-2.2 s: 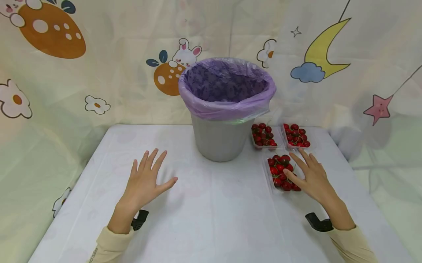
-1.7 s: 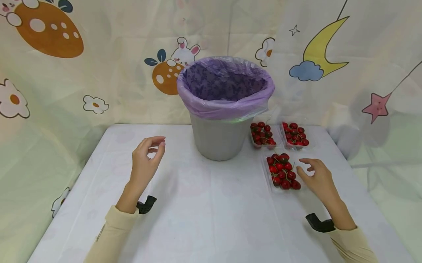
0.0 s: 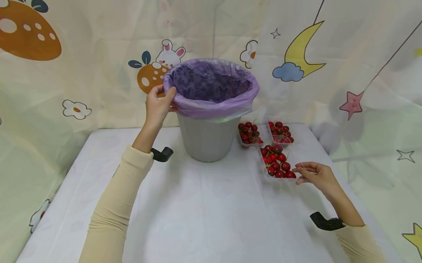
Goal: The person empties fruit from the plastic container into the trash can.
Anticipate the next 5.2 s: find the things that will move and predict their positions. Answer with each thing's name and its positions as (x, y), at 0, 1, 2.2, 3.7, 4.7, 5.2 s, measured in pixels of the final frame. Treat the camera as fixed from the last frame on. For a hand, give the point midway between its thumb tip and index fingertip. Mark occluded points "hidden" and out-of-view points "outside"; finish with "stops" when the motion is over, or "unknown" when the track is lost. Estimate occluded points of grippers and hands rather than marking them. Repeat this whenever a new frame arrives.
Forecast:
clear plastic container: (277, 164) (286, 89) (220, 77) (208, 72) (220, 80) (225, 73)
bunch of red cherries: (277, 162) (285, 87) (218, 76) (214, 91) hidden hidden
right hand: (300, 168) (316, 86) (244, 74) (240, 76) (242, 76) (246, 72)

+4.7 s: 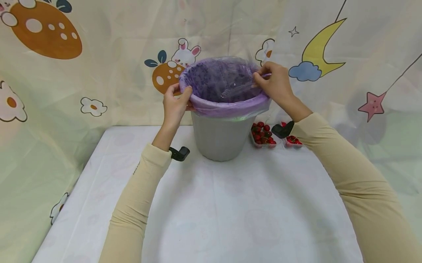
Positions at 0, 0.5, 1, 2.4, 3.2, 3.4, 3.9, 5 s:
clear plastic container: (236, 79) (241, 71) (253, 71) (296, 134) (276, 172) (276, 173) (274, 178) (274, 178)
right hand: (259, 75) (263, 71) (285, 69) (320, 141) (301, 180) (300, 181) (302, 180) (318, 144)

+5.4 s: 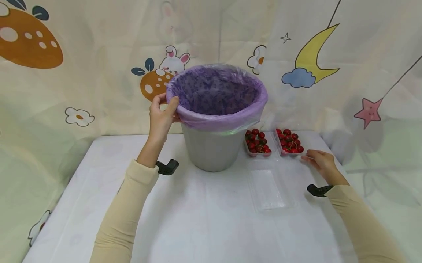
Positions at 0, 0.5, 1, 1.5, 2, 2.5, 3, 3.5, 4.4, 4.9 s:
clear plastic container: (289, 143) (295, 147) (304, 145) (310, 128) (310, 101) (283, 79) (249, 84) (230, 79) (217, 71) (213, 71)
bunch of red cherries: (289, 142) (295, 145) (303, 145) (309, 127) (309, 101) (282, 81) (248, 84) (229, 80) (220, 74) (217, 96)
right hand: (310, 152) (319, 152) (335, 147) (353, 126) (360, 98) (331, 75) (290, 78) (264, 79) (253, 79) (252, 77)

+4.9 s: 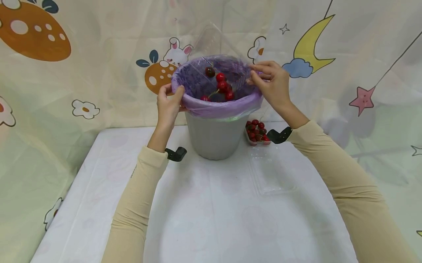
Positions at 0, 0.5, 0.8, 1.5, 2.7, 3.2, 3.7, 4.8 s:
clear plastic container: (216, 62) (219, 61) (231, 56) (259, 49) (302, 110) (300, 133) (298, 139) (296, 138)
right hand: (252, 68) (255, 68) (258, 67) (283, 64) (331, 120) (327, 142) (322, 147) (301, 129)

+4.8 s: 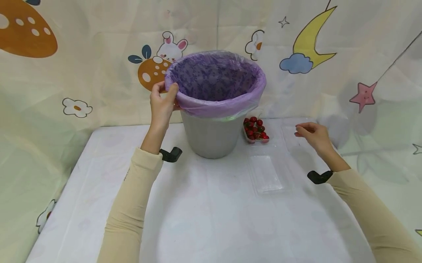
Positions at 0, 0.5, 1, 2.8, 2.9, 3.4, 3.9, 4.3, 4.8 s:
clear plastic container: (255, 131) (255, 131) (254, 133) (297, 75) (296, 70) (262, 60) (238, 64) (230, 63) (223, 58)
bunch of red cherries: (255, 129) (255, 129) (254, 131) (296, 75) (295, 71) (260, 61) (236, 64) (228, 66) (226, 62)
right hand: (301, 127) (279, 132) (274, 137) (337, 72) (337, 68) (295, 58) (266, 62) (258, 68) (253, 68)

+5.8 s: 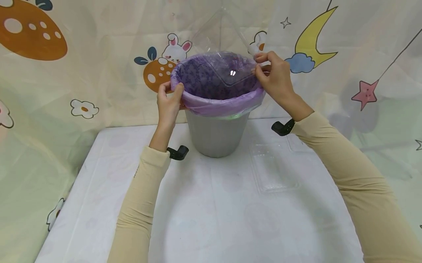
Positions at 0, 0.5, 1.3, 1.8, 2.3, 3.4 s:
clear plastic container: (223, 49) (227, 46) (251, 36) (287, 40) (283, 84) (263, 132)
right hand: (261, 62) (262, 63) (276, 60) (304, 63) (313, 94) (283, 129)

